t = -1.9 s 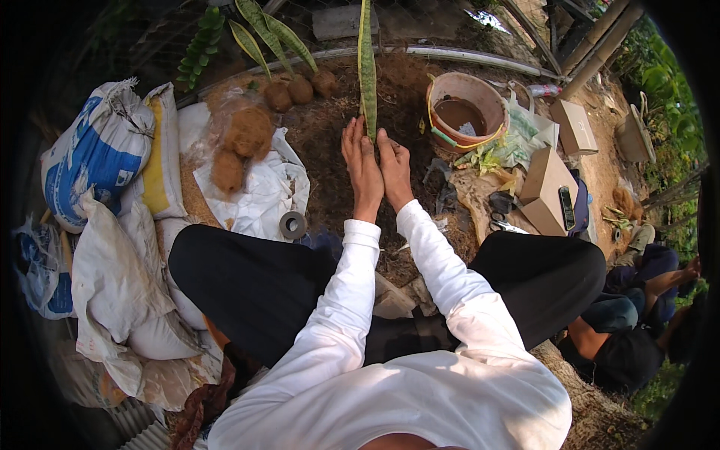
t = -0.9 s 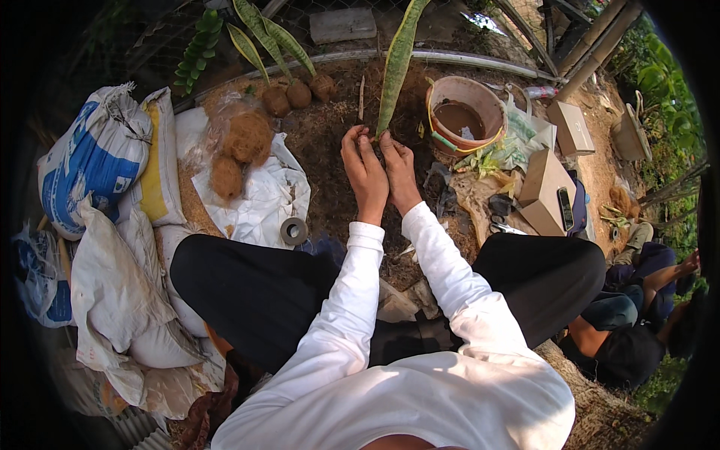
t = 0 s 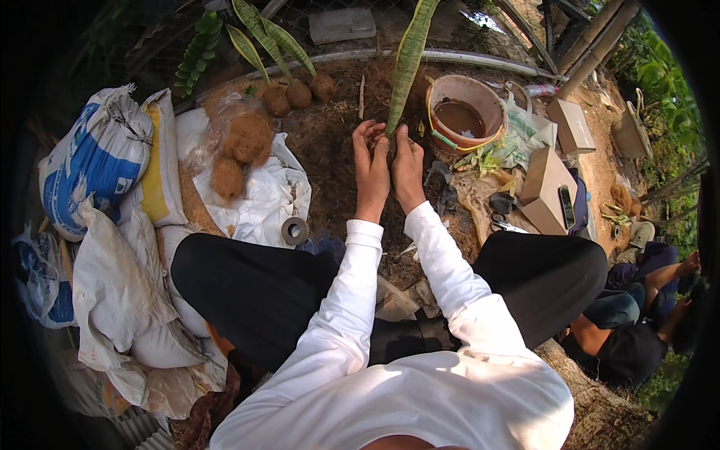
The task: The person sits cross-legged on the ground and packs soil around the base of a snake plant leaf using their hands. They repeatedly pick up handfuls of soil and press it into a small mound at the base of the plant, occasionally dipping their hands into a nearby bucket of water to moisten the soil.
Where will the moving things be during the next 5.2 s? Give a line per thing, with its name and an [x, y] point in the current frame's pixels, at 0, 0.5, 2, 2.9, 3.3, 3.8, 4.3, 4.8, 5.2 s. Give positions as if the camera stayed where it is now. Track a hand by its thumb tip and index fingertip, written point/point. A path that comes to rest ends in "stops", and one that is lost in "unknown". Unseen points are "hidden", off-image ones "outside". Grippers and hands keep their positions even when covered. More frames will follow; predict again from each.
snake plant leaf with soil ball: [389, 146] [382, 142] [401, 148] [385, 155] [376, 155] [376, 153] [391, 152] [388, 156] [399, 162]
left hand: [380, 137]/[376, 122] [368, 133]/[375, 126] [379, 135]/[369, 130] [363, 137]/[363, 131] [347, 136]/[361, 132] [354, 135]/[354, 129] [374, 142]/[373, 135] [375, 137]/[376, 132] [290, 142]/[292, 140]
right hand: [404, 127]/[381, 136] [411, 120]/[384, 119] [412, 120]/[393, 130] [384, 132]/[376, 143] [385, 130]/[366, 139] [383, 132]/[368, 139] [400, 126]/[381, 142] [395, 133]/[379, 148] [406, 130]/[393, 141]

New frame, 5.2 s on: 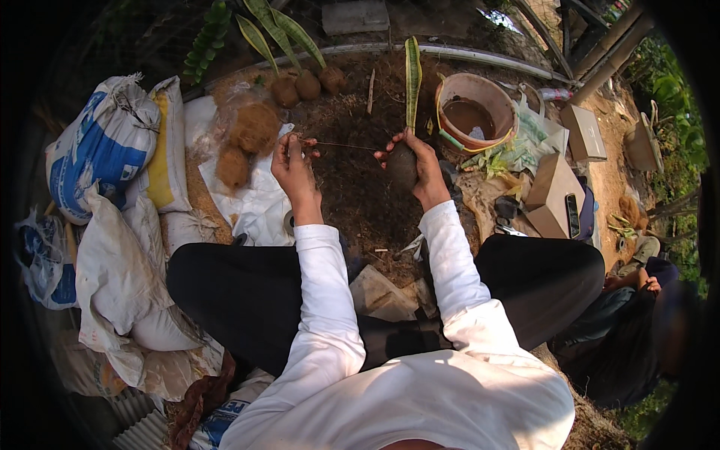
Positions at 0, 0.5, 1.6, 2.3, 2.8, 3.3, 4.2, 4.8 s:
snake plant leaf with soil ball: [402, 161] [395, 158] [376, 158] [374, 156] [376, 164] [357, 160] [358, 154] [375, 162]
left hand: [293, 137]/[296, 134] [337, 140]/[336, 135] [337, 138]/[351, 128] [334, 139]/[353, 134] [336, 143]/[354, 141] [334, 145]/[339, 143] [338, 141]/[345, 138] [356, 146]/[373, 146]
right hand: [410, 129]/[397, 140] [403, 126]/[392, 138] [399, 126]/[369, 142] [392, 127]/[367, 138] [384, 137]/[368, 146] [357, 144]/[347, 155] [363, 134]/[346, 144] [383, 142]/[374, 144]

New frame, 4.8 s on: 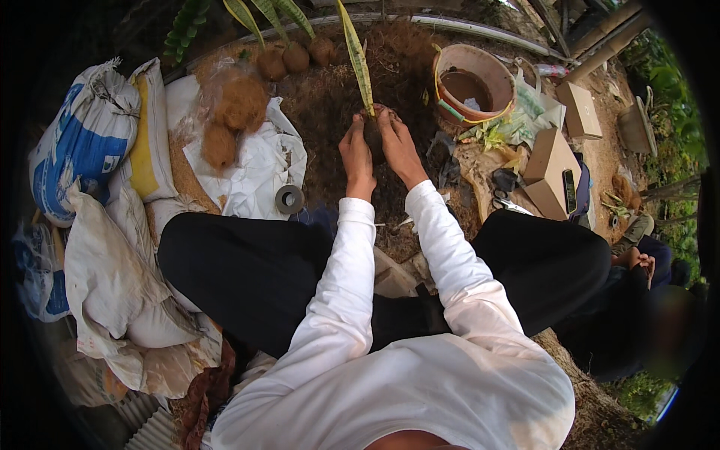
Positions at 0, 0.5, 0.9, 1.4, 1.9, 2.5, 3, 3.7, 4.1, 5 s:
snake plant leaf with soil ball: [374, 133] [341, 144] [336, 144] [337, 141] [360, 138] [370, 121] [377, 133] [381, 126] [386, 132] [396, 122]
handful of dark soil: hidden hidden hidden [368, 166] [397, 137] [383, 118] hidden hidden hidden hidden
left hand: [353, 117]/[370, 117] [319, 128]/[333, 129] [317, 130]/[330, 130] [316, 129]/[335, 128] [343, 122]/[355, 122] [357, 117]/[369, 111] [354, 118]/[371, 114] [366, 120]/[375, 115] [371, 118]/[374, 111] [376, 114]/[386, 110]
right hand: [382, 112]/[371, 114] [389, 185]/[392, 167] [371, 162]/[380, 143] [366, 172]/[369, 158] [411, 112]/[392, 117] [376, 119]/[373, 104] [403, 104]/[393, 111] [390, 111]/[383, 109] [414, 99]/[381, 104] [422, 96]/[382, 102]

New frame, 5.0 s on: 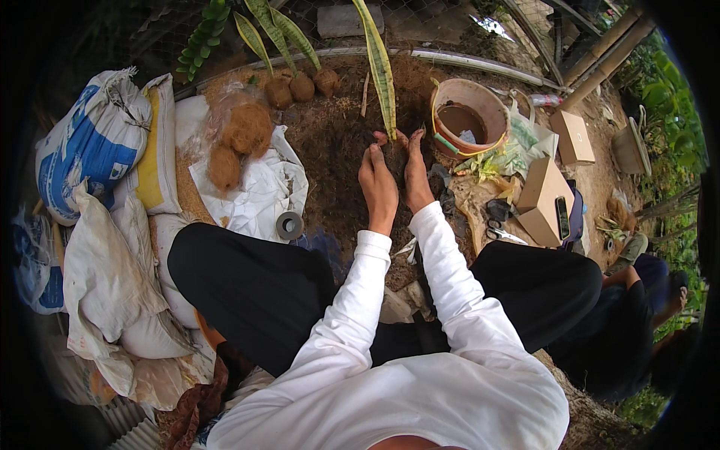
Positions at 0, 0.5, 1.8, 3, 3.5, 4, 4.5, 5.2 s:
snake plant leaf with soil ball: [394, 154] [404, 153] [396, 152] [392, 159] [385, 145] [386, 147] [385, 154] [379, 155]
left hand: [375, 147]/[384, 142] [386, 141]/[384, 135] [378, 136]/[351, 119] [371, 140]/[355, 118] [365, 137]/[360, 125] [370, 141]/[353, 127] [369, 143]/[356, 129] [365, 146]/[360, 139]
right hand: [418, 130]/[381, 135] [425, 129]/[386, 132] [402, 136]/[386, 140] [419, 134]/[384, 143] [404, 127]/[382, 130] [393, 134]/[378, 133] stops

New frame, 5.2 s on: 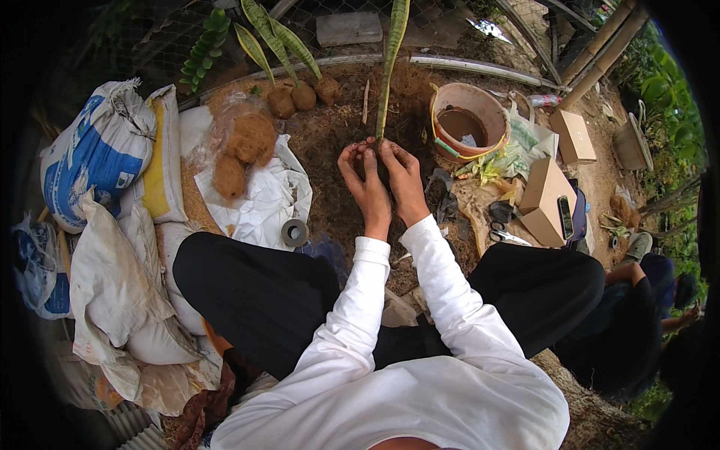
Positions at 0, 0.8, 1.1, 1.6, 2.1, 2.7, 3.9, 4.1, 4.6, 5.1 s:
snake plant leaf with soil ball: [380, 161] [398, 157] [397, 160] [396, 160] [392, 162] [409, 155] [375, 165] [376, 164] [384, 164] [378, 169]
left hand: [366, 152]/[361, 145] [384, 149]/[374, 135] [383, 149]/[378, 133] [380, 149]/[381, 144] [372, 150]/[365, 138] [405, 150]/[391, 129] [357, 145]/[354, 128] [358, 144]/[354, 129] [374, 151]/[364, 129] [366, 155]/[361, 128]
right hand: [389, 142]/[374, 145] [413, 135]/[395, 135] [418, 132]/[402, 127] [412, 134]/[397, 128] [419, 136]/[389, 148] [427, 129]/[403, 141] [396, 142]/[374, 148] [392, 143]/[375, 146] [391, 150]/[380, 141] [386, 154]/[375, 145]

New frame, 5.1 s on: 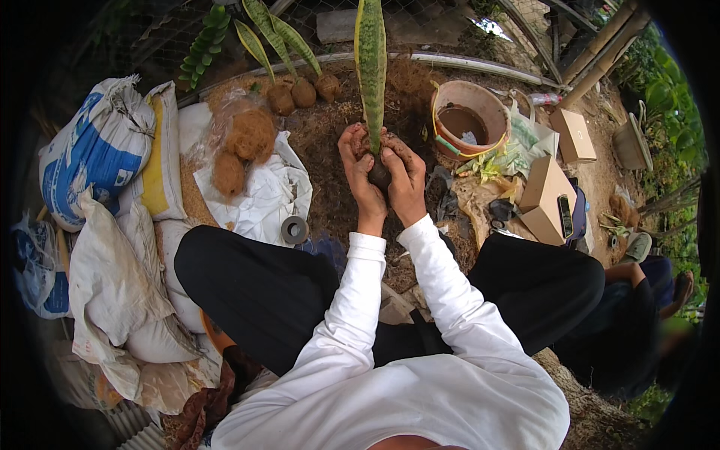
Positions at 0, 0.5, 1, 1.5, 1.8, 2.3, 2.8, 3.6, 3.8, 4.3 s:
snake plant leaf with soil ball: [378, 168] [385, 169] [375, 156] [378, 152] [368, 158] [345, 174] [332, 179] [328, 185] [329, 185] [338, 186]
left hand: [366, 153]/[361, 126] [373, 156]/[365, 128] [354, 144]/[354, 134] [353, 145]/[369, 141] [348, 147]/[363, 140] [325, 160]/[341, 159] [306, 166]/[325, 165] [302, 174]/[320, 172] [304, 173]/[322, 172] [314, 172]/[331, 173]
right hand: [386, 152]/[375, 143] [392, 154]/[384, 145] [395, 139]/[382, 132] [391, 148]/[382, 138] [393, 145]/[373, 132] [415, 158]/[414, 157] [389, 181]/[392, 172] [379, 187]/[374, 173] [388, 183]/[391, 168] [362, 208]/[383, 186]

